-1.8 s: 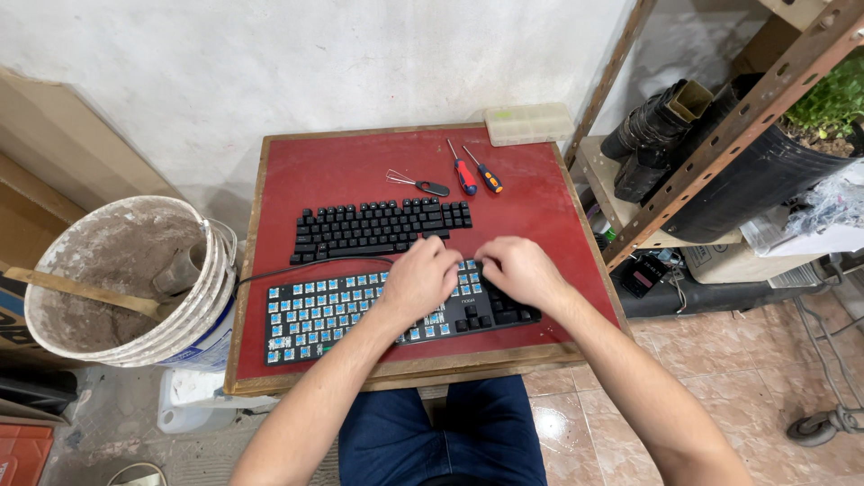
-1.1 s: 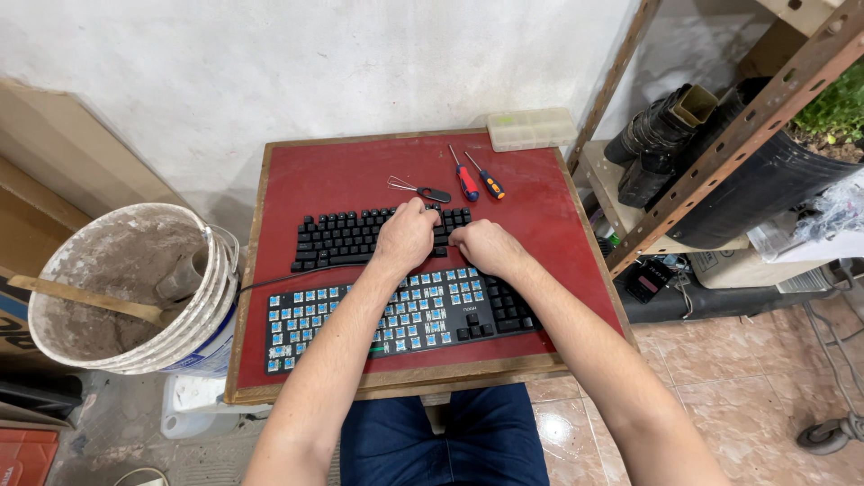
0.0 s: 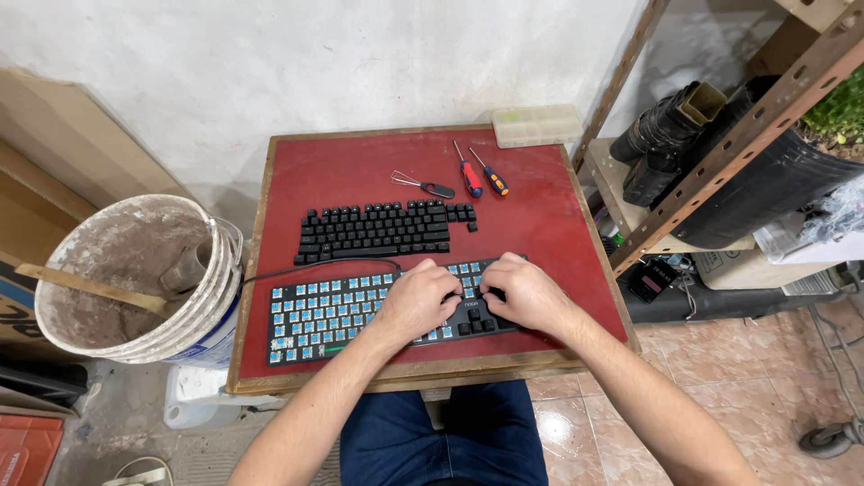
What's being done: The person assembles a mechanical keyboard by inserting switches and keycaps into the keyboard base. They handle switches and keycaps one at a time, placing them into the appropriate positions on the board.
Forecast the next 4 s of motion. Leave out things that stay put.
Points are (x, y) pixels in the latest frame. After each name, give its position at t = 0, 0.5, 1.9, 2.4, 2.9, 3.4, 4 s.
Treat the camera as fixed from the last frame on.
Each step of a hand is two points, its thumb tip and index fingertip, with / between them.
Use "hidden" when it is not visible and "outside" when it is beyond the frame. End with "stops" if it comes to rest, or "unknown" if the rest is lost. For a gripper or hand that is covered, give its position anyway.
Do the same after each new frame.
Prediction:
black keycap: (473, 227) (473, 227) (476, 285) stops
black keycap: (471, 216) (471, 216) (471, 216) (471, 216) (479, 229) (490, 267) (478, 285)
right hand: (491, 296)/(489, 293) (487, 291)/(486, 288) (476, 293)/(478, 289) (492, 282)/(489, 286) (485, 233)/(483, 225) (488, 271)/(487, 270) (489, 280)/(486, 282)

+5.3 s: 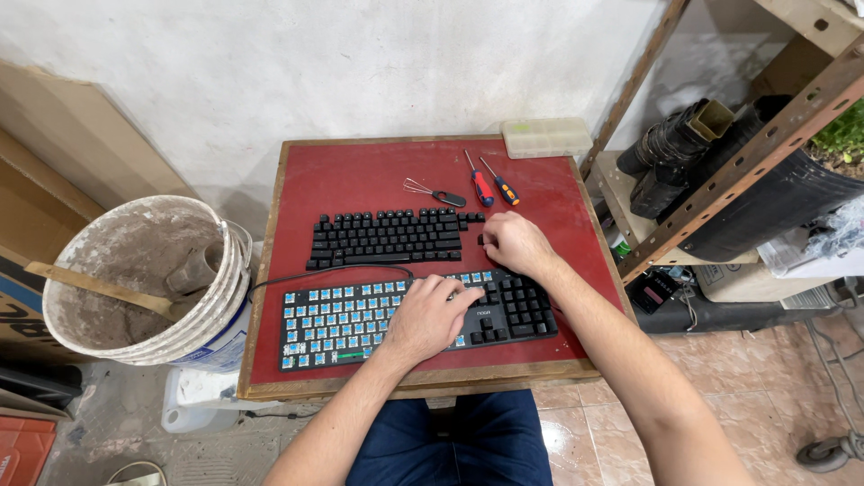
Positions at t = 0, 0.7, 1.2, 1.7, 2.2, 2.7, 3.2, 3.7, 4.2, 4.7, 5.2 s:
black keycap: (481, 239) (479, 258) (484, 275) (489, 287) (480, 288) stops
black keycap: (463, 225) (463, 225) (463, 225) (463, 225) (463, 225) (473, 255) (470, 287) stops
black keycap: (481, 217) (481, 217) (481, 217) (481, 217) (481, 217) (481, 217) (481, 217) (491, 224) (497, 249) (490, 275) (490, 276)
black keycap: (471, 217) (471, 217) (471, 217) (471, 217) (471, 217) (471, 217) (471, 217) (474, 236) (476, 255) (479, 274) (478, 275)
left hand: (464, 308)/(472, 298) (462, 309)/(472, 300) (463, 308)/(463, 303) (464, 307)/(464, 302) (460, 308)/(473, 299) (458, 302)/(456, 300) (462, 296)/(456, 294) (473, 224)/(470, 216) (477, 240)/(478, 229) (471, 278)/(474, 272) (469, 270)/(471, 275)
right hand: (487, 250)/(488, 244) (474, 252)/(482, 252) (480, 284)/(479, 271) (502, 288)/(494, 288) (485, 281)/(475, 283) (479, 260)/(483, 254) (485, 285)/(482, 287) (492, 227)/(486, 219) (502, 256)/(502, 245) (494, 274)/(491, 273) (501, 267)/(492, 273)

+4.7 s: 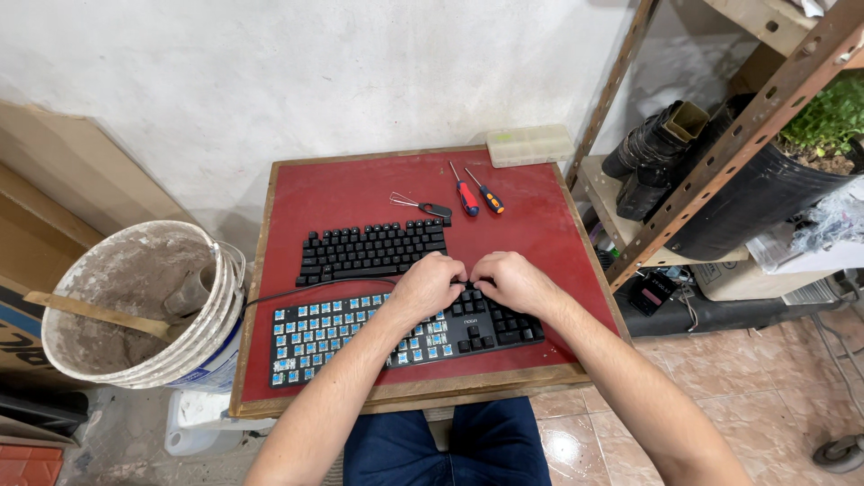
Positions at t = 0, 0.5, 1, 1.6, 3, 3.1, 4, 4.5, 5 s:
black keycap: (447, 221) (447, 221) hidden hidden (453, 289) (454, 290) (451, 288) hidden hidden
wide black keycap: (301, 281) (301, 281) (301, 281) (301, 281) (301, 281) (301, 281) (301, 281) (301, 282) (277, 284)
left hand: (457, 288)/(460, 281) (455, 280)/(457, 284) (453, 230)/(454, 229) (455, 227)/(457, 227) (462, 283)/(463, 287) (458, 291)/(454, 292) (384, 286)/(396, 278) (288, 290)/(300, 285) (277, 295)/(274, 288)
right hand: (479, 283)/(476, 282) (486, 276)/(478, 282) (499, 262)/(485, 260) (497, 264)/(483, 262) (493, 267)/(478, 264) (493, 267)/(478, 264) (462, 266)/(447, 264) (445, 272)/(441, 270) (455, 276)/(457, 267)

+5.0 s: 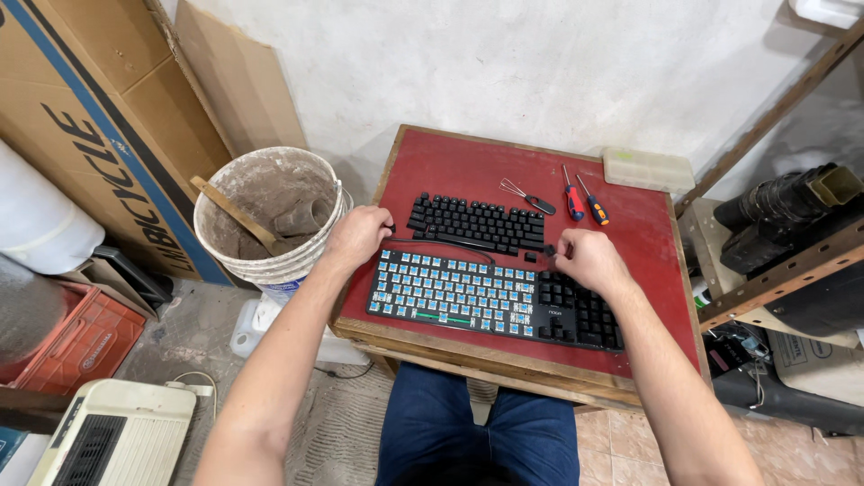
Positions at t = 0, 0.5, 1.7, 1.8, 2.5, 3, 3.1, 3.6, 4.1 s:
wide black keycap: (390, 227) (381, 266) (374, 309) stops
wide black keycap: (549, 250) (559, 243) (534, 334) stops
left hand: (388, 236)/(388, 230) (384, 268)/(388, 260) (371, 313)/(370, 312) (371, 312)/(370, 311) (379, 314)/(377, 309) (387, 287)/(383, 285) (398, 261)/(395, 259) (414, 238)/(415, 243) (415, 241)/(412, 241)
right hand: (556, 265)/(560, 258) (580, 248)/(576, 236) (535, 335)/(534, 332) (533, 334)/(533, 331) (535, 333)/(537, 332) (535, 334)/(536, 331) (534, 338)/(534, 337) (533, 337)/(535, 336) (538, 331)/(537, 332)

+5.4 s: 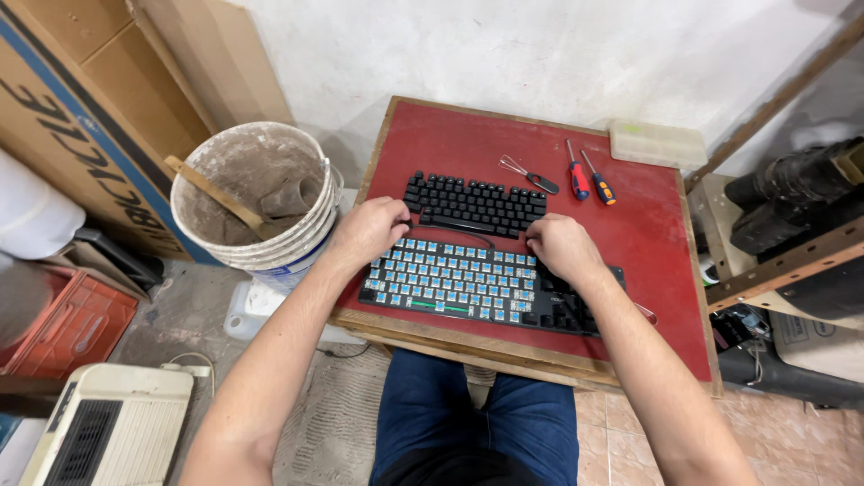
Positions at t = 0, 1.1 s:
wide black keycap: (529, 240) (514, 318)
left hand: (402, 228)/(400, 223) (380, 304)/(375, 303)
right hand: (531, 241)/(529, 234) (522, 321)/(521, 321)

